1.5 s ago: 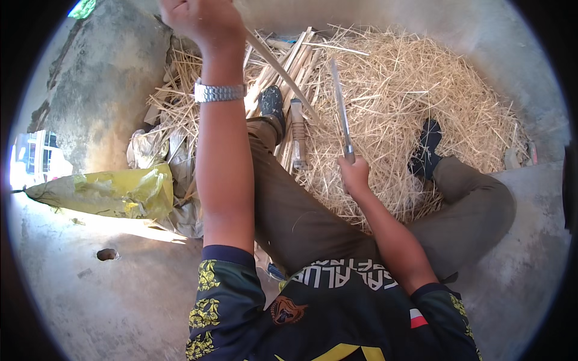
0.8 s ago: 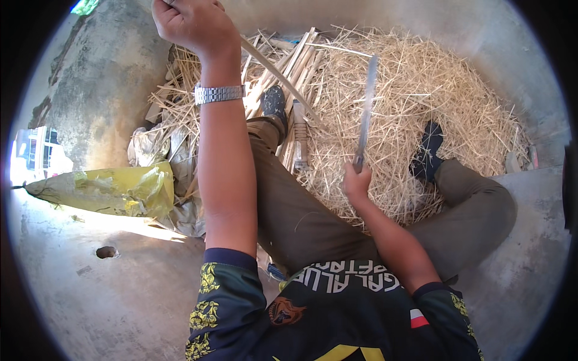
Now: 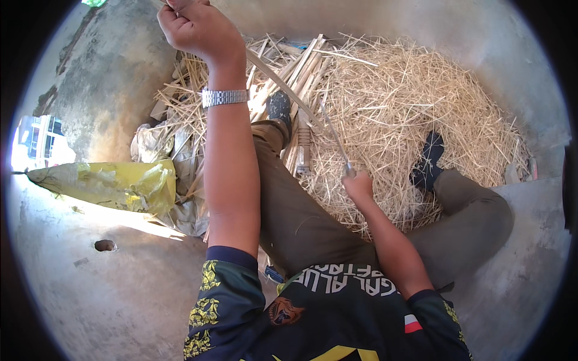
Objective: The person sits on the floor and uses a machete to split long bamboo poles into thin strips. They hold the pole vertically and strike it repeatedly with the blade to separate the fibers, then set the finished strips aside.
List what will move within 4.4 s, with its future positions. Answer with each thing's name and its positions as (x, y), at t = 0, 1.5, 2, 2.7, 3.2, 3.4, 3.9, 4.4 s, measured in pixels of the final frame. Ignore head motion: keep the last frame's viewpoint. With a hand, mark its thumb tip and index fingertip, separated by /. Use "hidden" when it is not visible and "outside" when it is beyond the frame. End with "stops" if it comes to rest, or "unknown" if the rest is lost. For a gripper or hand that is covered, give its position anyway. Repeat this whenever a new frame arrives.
long steel machete: (340, 146) (336, 130) (338, 156) (344, 153) (337, 149) (361, 152) (361, 145) (343, 137)
long thin bamboo strip: (278, 81) (274, 83) (270, 82) (237, 78) (235, 75) (235, 74) (233, 70) (282, 71)
left hand: (168, 0)/(190, 3) outside outside (99, 27)/(123, 22) unknown
right hand: (346, 176)/(350, 182) (339, 170)/(344, 179) (343, 188)/(346, 192) (348, 177)/(352, 184) (341, 169)/(347, 172) (358, 169)/(361, 175) (354, 171)/(358, 175) (345, 171)/(349, 178)

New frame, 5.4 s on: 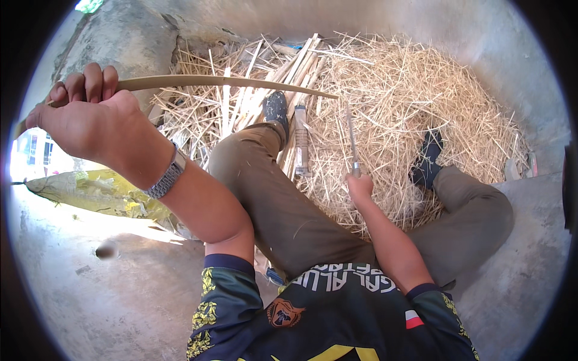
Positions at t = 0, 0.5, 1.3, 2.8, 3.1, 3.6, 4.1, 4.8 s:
long steel machete: (352, 144) (390, 135) (535, 180) (401, 121) (351, 70) (389, 36) (439, 43) (333, 144)
long thin bamboo strip: (221, 80) (238, 145) (362, 108) (402, 117) (330, 86) (316, 98) (331, 88) (314, 102)
right hand: (348, 174)/(351, 180) (374, 153)/(374, 161) (487, 220)/(484, 228) (444, 185)/(455, 183) (415, 103)/(423, 100) (427, 91)/(431, 94) (458, 100)/(461, 102) (401, 164)/(407, 162)

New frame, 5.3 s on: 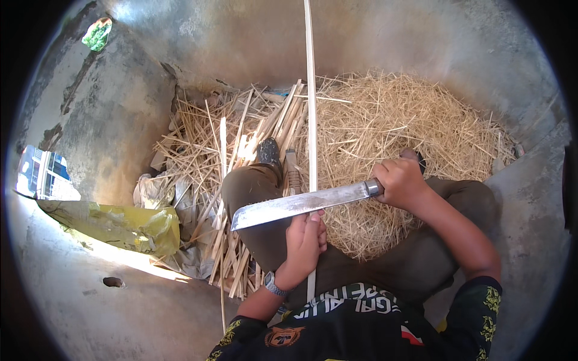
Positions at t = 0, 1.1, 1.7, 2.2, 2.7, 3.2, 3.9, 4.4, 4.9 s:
long steel machete: (321, 199) (376, 95) (364, 151) (373, 135) (422, 86) (437, 79) (425, 86) (450, 87) (470, 79)
long thin bamboo strip: (312, 144) (346, 155) (341, 146) (349, 165) (366, 159) (386, 169) (376, 162) (388, 177) (359, 160)
left hand: (315, 214)/(321, 214) (327, 219)/(329, 232) (316, 238)/(315, 248) (325, 251)/(323, 261) (333, 257)/(331, 266) (336, 260)/(332, 270) (319, 272)/(315, 281) (321, 277)/(314, 287) (329, 257)/(331, 263)
right hand: (377, 183)/(382, 178) (415, 131)/(418, 133) (409, 129)/(411, 128) (419, 127)/(419, 127) (442, 115)/(445, 116) (461, 114)/(462, 115) (462, 112)/(463, 111) (474, 124)/(476, 122) (472, 112)/(474, 116)

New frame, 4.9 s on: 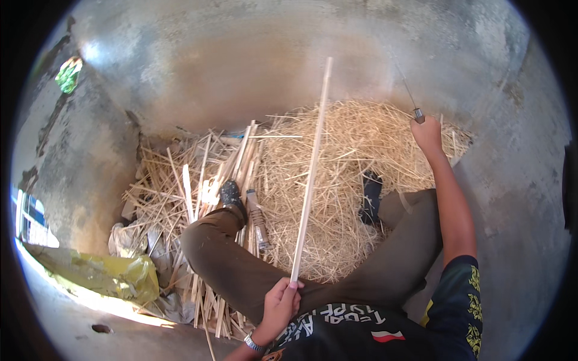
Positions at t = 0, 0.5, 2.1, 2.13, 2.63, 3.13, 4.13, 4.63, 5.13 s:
long steel machete: (408, 92) (278, 197) (309, 133) (302, 137) (353, 97) (362, 108) (367, 117) (373, 104) (379, 93)
long thin bamboo strip: (309, 191) (267, 196) (278, 186) (278, 187) (310, 179) (322, 186) (327, 211) (319, 208) (315, 200)
left hand: (296, 283)/(300, 289) (271, 220)/(277, 226) (278, 234)/(279, 242) (279, 234)/(279, 242) (293, 249)/(291, 255) (276, 292)/(273, 292) (273, 315)/(271, 315) stops
right hand: (414, 122)/(417, 125) (328, 189)/(330, 184) (347, 152)/(349, 153) (349, 151)/(350, 152) (381, 122)/(385, 123) (398, 120)/(400, 119) (396, 135)/(400, 136) (398, 128)/(400, 128) (398, 123)/(401, 124)

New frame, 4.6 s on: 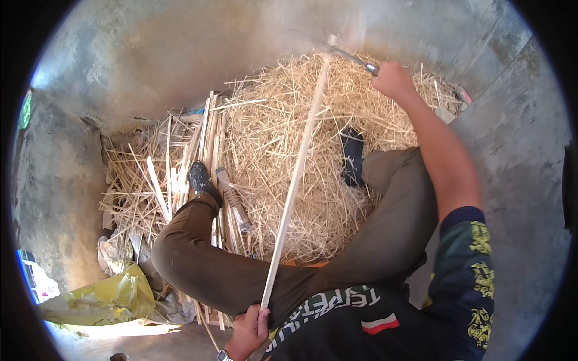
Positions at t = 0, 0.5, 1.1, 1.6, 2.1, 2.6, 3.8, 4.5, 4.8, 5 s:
long steel machete: (345, 54) (351, 41) (358, 34) (277, 57) (255, 121) (265, 87) (295, 52) (324, 38) (363, 8) (376, 7)
long thin bamboo strip: (295, 182) (289, 174) (276, 161) (248, 122) (225, 128) (238, 135) (278, 124) (277, 125) (289, 127) (295, 133)
left hand: (265, 310)/(265, 312) (266, 309)/(265, 311) (268, 293)/(273, 296) (262, 167)/(271, 177) (247, 177)/(252, 190) (262, 183)/(263, 197) (294, 191)/(287, 205) (279, 220)/(272, 232) (267, 276)/(262, 280) (273, 285)/(269, 288)
right hand: (378, 80)/(379, 79) (378, 74)/(381, 75) (368, 68)/(370, 70) (327, 80)/(333, 79) (316, 99)/(324, 98) (317, 93)/(329, 93) (344, 76)/(348, 78) (369, 57)/(373, 59) (366, 49)/(365, 51) (355, 42)/(351, 51)

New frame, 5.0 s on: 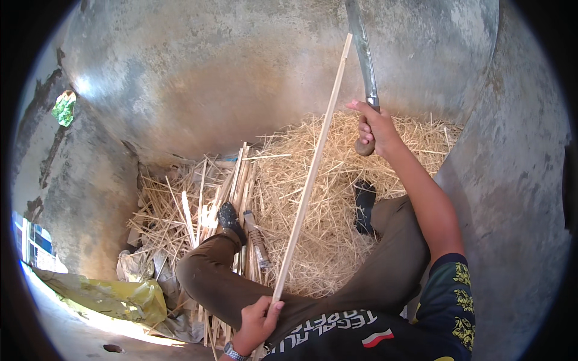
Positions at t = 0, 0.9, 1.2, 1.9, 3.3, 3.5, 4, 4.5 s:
long steel machete: (368, 72) (312, 150) (291, 188) (313, 128) (332, 149) (350, 113) (302, 178) (330, 142)
long thin bamboo strip: (309, 182) (296, 202) (289, 214) (288, 214) (287, 211) (285, 210) (290, 227) (303, 231)
left hand: (280, 304)/(276, 307) (292, 222)/(301, 227) (289, 238)/(293, 245) (288, 240)/(288, 245) (287, 235)/(291, 246) (285, 236)/(291, 248) (288, 241)/(291, 254) (301, 239)/(306, 254)
right hand: (353, 106)/(352, 114) (302, 157)/(314, 158) (335, 168)/(336, 165) (351, 140)/(356, 140) (366, 159)/(371, 159) (369, 145)/(374, 147) (343, 162)/(350, 161) (358, 153)/(364, 154)

